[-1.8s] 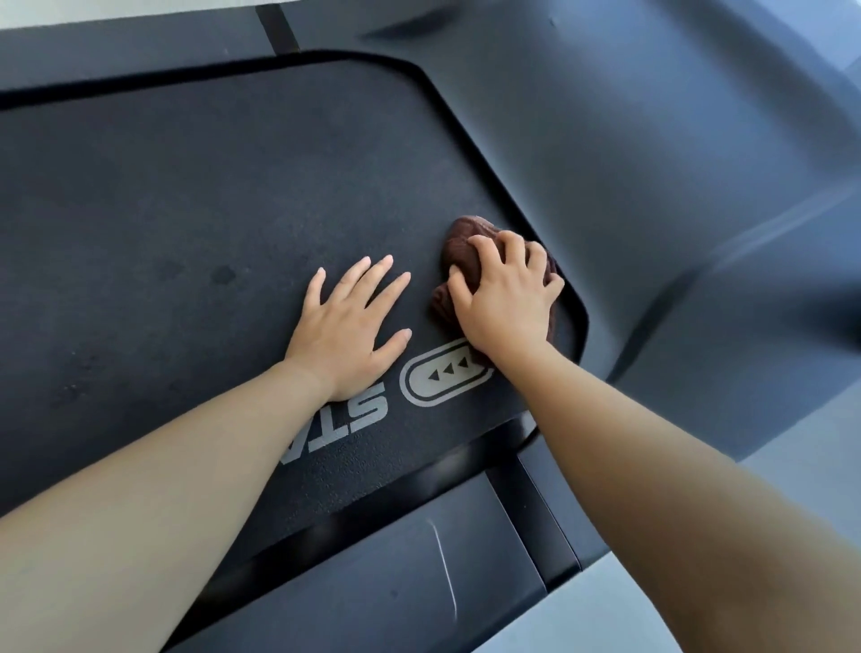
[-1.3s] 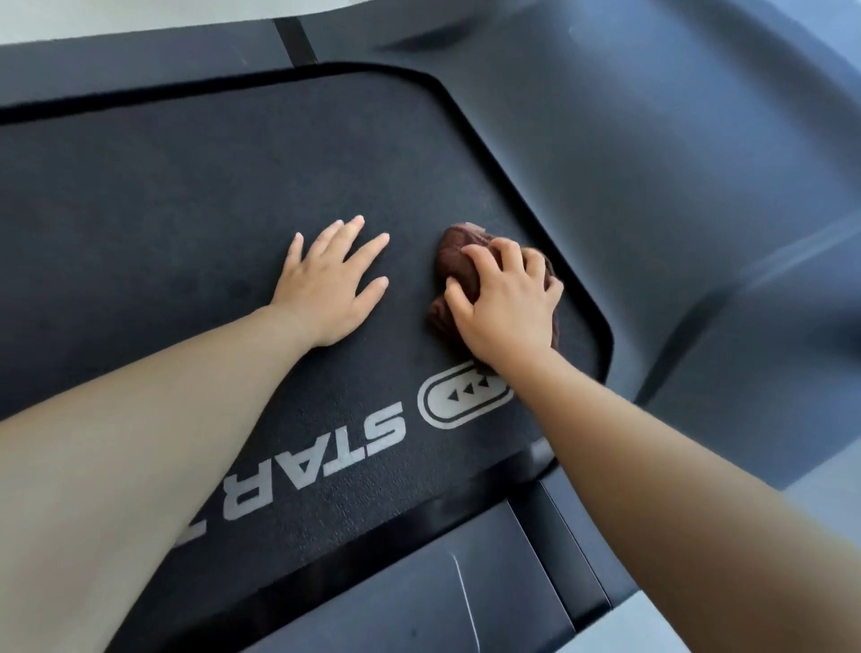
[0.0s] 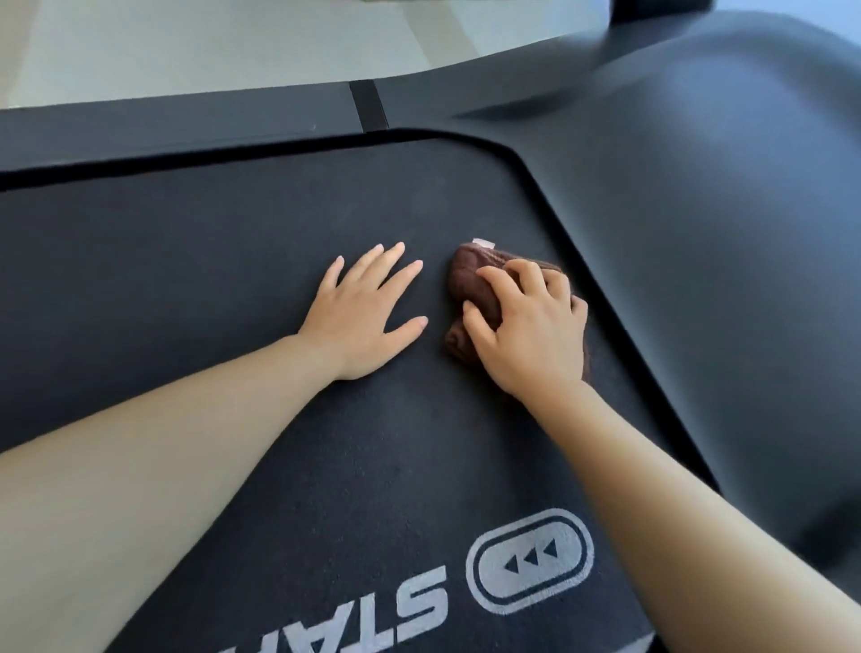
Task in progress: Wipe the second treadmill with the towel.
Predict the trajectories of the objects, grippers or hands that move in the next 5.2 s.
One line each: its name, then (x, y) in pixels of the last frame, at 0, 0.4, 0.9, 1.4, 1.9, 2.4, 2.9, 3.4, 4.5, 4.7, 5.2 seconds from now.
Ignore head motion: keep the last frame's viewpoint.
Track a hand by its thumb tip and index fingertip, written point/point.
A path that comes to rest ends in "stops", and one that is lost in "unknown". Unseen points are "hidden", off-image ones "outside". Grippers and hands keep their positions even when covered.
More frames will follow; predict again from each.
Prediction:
brown towel: (506, 307) (438, 184) (465, 291) (463, 511) (405, 578) (402, 282) (388, 175) (404, 341) (323, 190) (320, 183) (291, 526)
left hand: (422, 313)/(419, 258) (375, 285)/(387, 242) (374, 286)/(376, 240) (310, 542)/(318, 441) (254, 572)/(271, 470) (314, 302)/(324, 254) (312, 296)/(324, 251) (301, 315)/(309, 269) (217, 308)/(212, 249) (221, 304)/(213, 247) (182, 423)/(182, 359)
right hand: (470, 306)/(484, 277) (406, 168)/(423, 155) (429, 284)/(443, 256) (413, 508)/(430, 450) (351, 596)/(368, 520) (362, 268)/(381, 245) (356, 158)/(375, 145) (362, 335)/(388, 300) (279, 174)/(303, 157) (277, 175)/(301, 149) (226, 540)/(254, 470)

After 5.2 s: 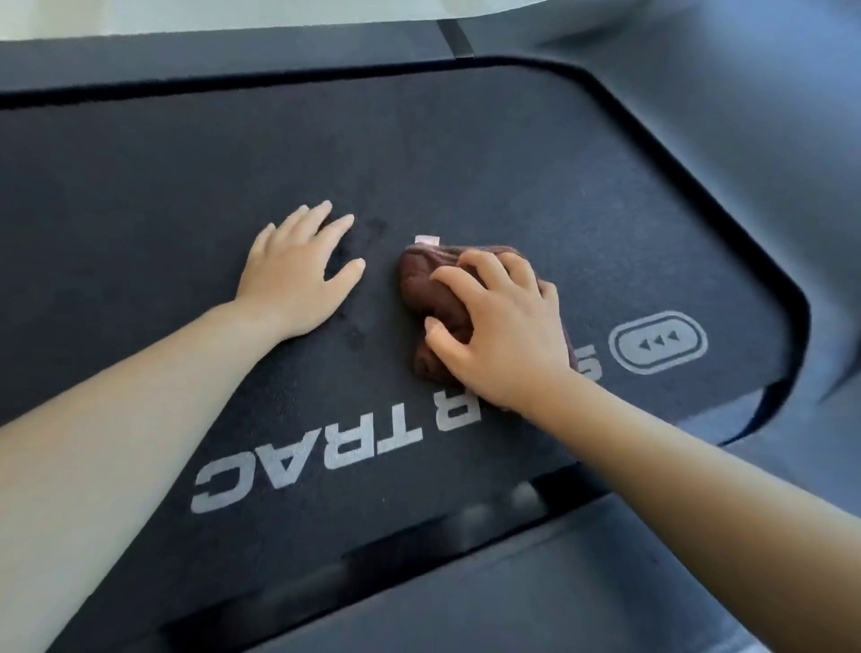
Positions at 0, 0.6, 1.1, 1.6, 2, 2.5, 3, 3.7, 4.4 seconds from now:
brown towel: (474, 312) (430, 266) (444, 367) (397, 150) (382, 101) (401, 169) (374, 255) (339, 139) (332, 207)
left hand: (356, 258)/(346, 214) (333, 352)/(329, 293) (322, 313)/(313, 261) (325, 178)/(309, 142) (323, 179)/(311, 143) (322, 175)/(309, 141) (272, 209)/(290, 170) (269, 196)/(265, 153) (241, 211)/(247, 171)
right hand: (429, 316)/(434, 277) (385, 253)/(398, 226) (390, 373)/(402, 331) (361, 130)/(383, 114) (351, 79)/(371, 72) (362, 158)/(378, 142) (321, 242)/(345, 221) (299, 119)/(321, 110) (284, 205)/(304, 184)

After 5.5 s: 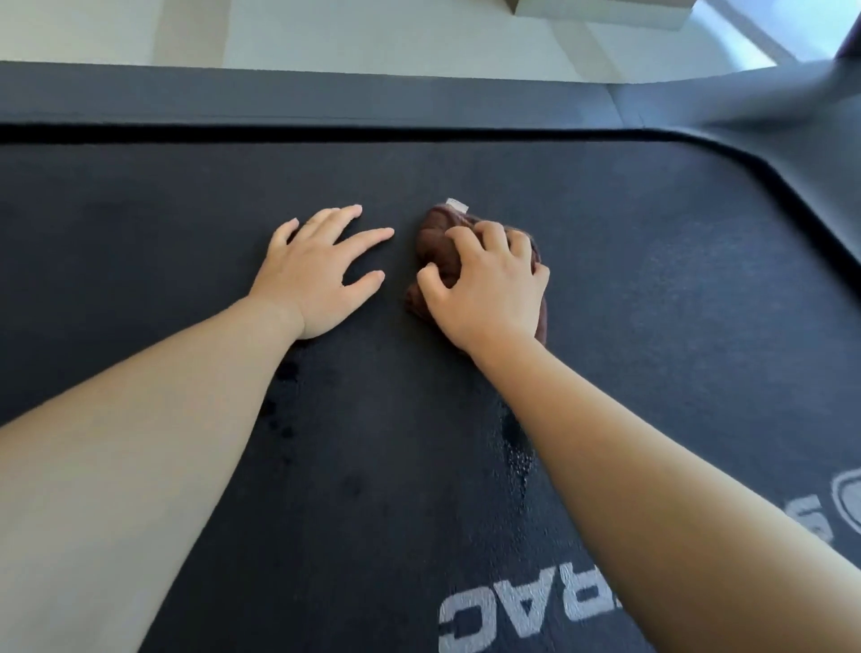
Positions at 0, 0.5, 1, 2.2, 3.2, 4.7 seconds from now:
brown towel: (470, 273) (408, 268) (383, 174) (598, 369) (338, 413) (328, 253)
left hand: (378, 269)/(388, 229) (300, 279)/(289, 228) (298, 274)/(285, 223) (409, 414)/(392, 355) (172, 430)/(195, 366) (214, 340)/(224, 283)
right hand: (429, 263)/(448, 242) (363, 255)/(380, 233) (346, 161)/(365, 148) (572, 356)/(579, 329) (267, 409)/(301, 365) (276, 242)/(305, 220)

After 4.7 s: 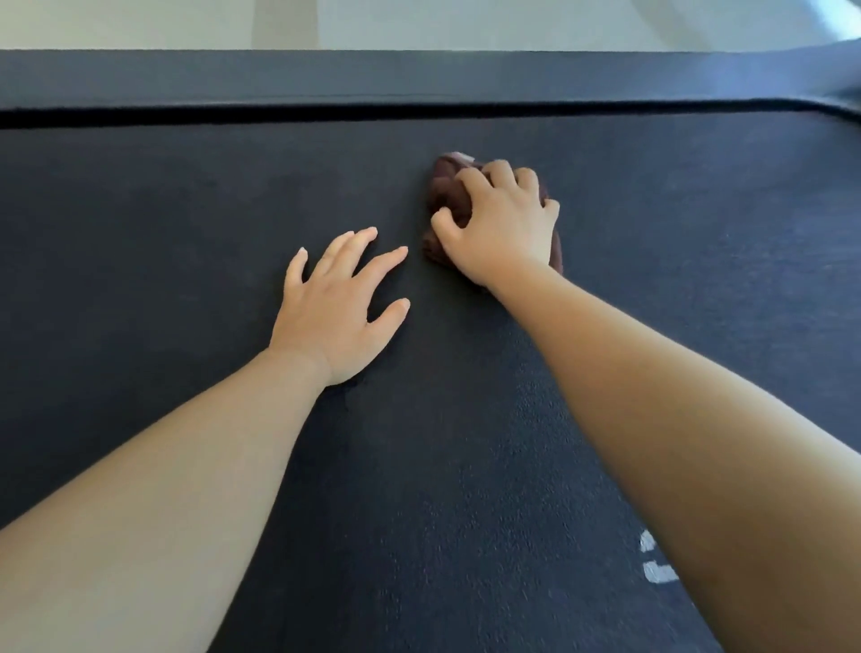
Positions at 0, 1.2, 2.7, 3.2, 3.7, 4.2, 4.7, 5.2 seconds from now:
brown towel: (484, 219) (418, 229) (363, 602) (394, 455) (535, 615) (264, 636) (234, 315) (251, 218)
left hand: (401, 296)/(400, 246) (329, 276)/(342, 227) (217, 420)/(217, 352) (197, 565)/(192, 467) (200, 567)/(192, 469) (42, 501)/(29, 423) (114, 295)/(124, 242) (117, 292)/(130, 237)
right hand: (443, 208)/(459, 189) (375, 220)/(396, 199) (290, 620)/(318, 535) (335, 457)/(355, 403) (475, 605)/(486, 529) outside/(204, 561) (165, 308)/(203, 269) (193, 206)/(230, 182)

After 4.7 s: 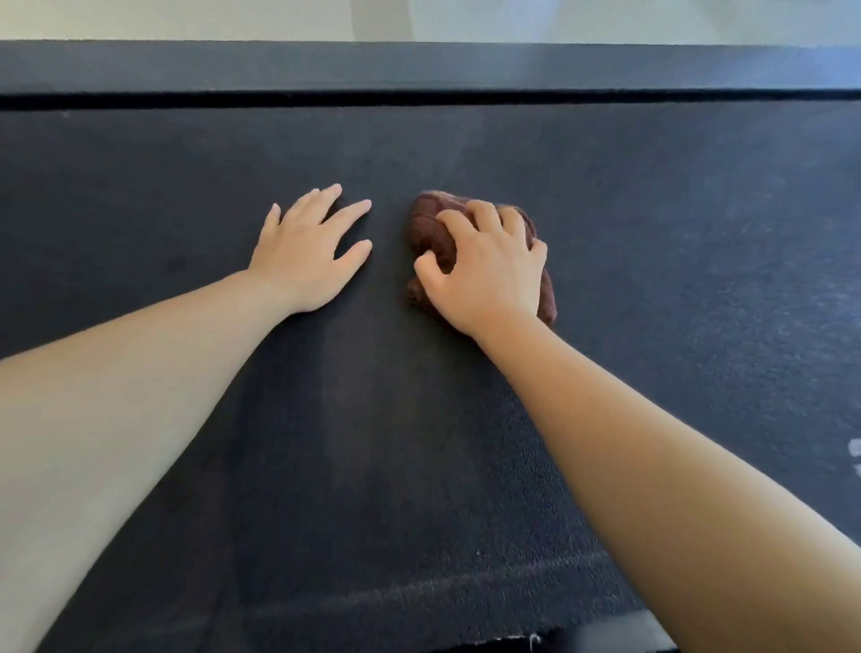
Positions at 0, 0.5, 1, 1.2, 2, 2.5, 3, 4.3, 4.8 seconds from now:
brown towel: (472, 259) (459, 182) (457, 172) (458, 234) (398, 160) (427, 140) (389, 283) (200, 513) (231, 368)
left hand: (365, 242)/(363, 200) (365, 240)/(369, 195) (364, 236)/(367, 196) (350, 245)/(358, 204) (286, 238)/(295, 195) (286, 238)/(296, 198) (261, 264)/(282, 230) (49, 550)/(82, 451) (96, 389)/(130, 330)
right hand: (426, 249)/(440, 221) (419, 170)/(437, 152) (420, 162)/(437, 142) (414, 226)/(432, 197) (356, 148)/(377, 134) (392, 121)/(415, 114) (354, 290)/(361, 254) (126, 543)/(151, 471) (168, 368)/(196, 325)

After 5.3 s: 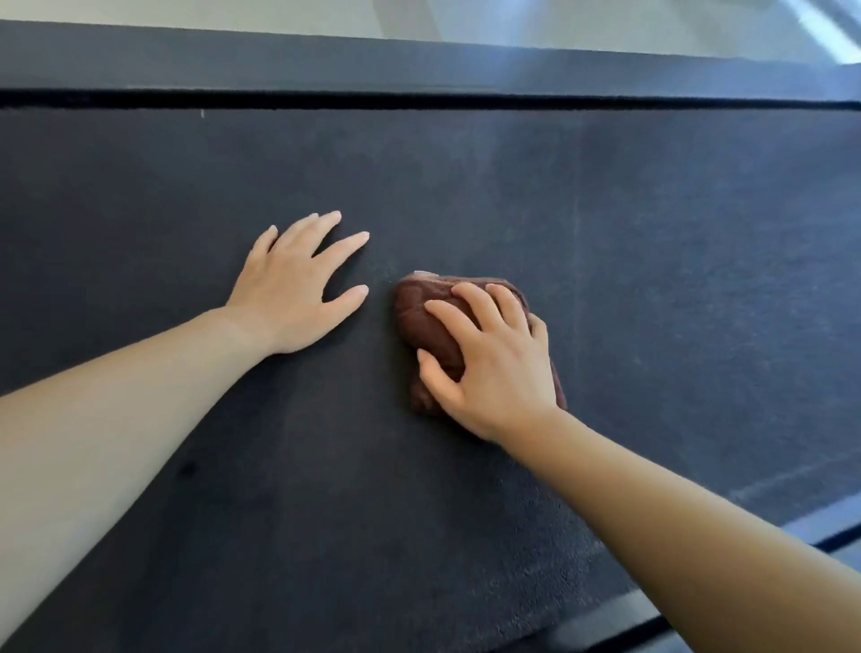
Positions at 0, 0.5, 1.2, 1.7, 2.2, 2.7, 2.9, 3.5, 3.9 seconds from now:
brown towel: (468, 346) (437, 143) (416, 298) (376, 385) (349, 618) (275, 408) (290, 325) (371, 161) (347, 169)
left hand: (359, 284)/(360, 231) (351, 256)/(362, 215) (320, 290)/(331, 243) (172, 524)/(197, 445) (156, 547)/(182, 470) (106, 524)/(129, 445) (164, 363)/(180, 305) (248, 254)/(245, 208) (243, 250)/(241, 205)
right hand: (423, 350)/(433, 308) (406, 127)/(426, 119) (373, 295)/(392, 256) (325, 384)/(341, 339) outside/(311, 574) (212, 418)/(231, 365) (232, 323)/(254, 282) (332, 143)/(355, 132) (303, 166)/(311, 140)

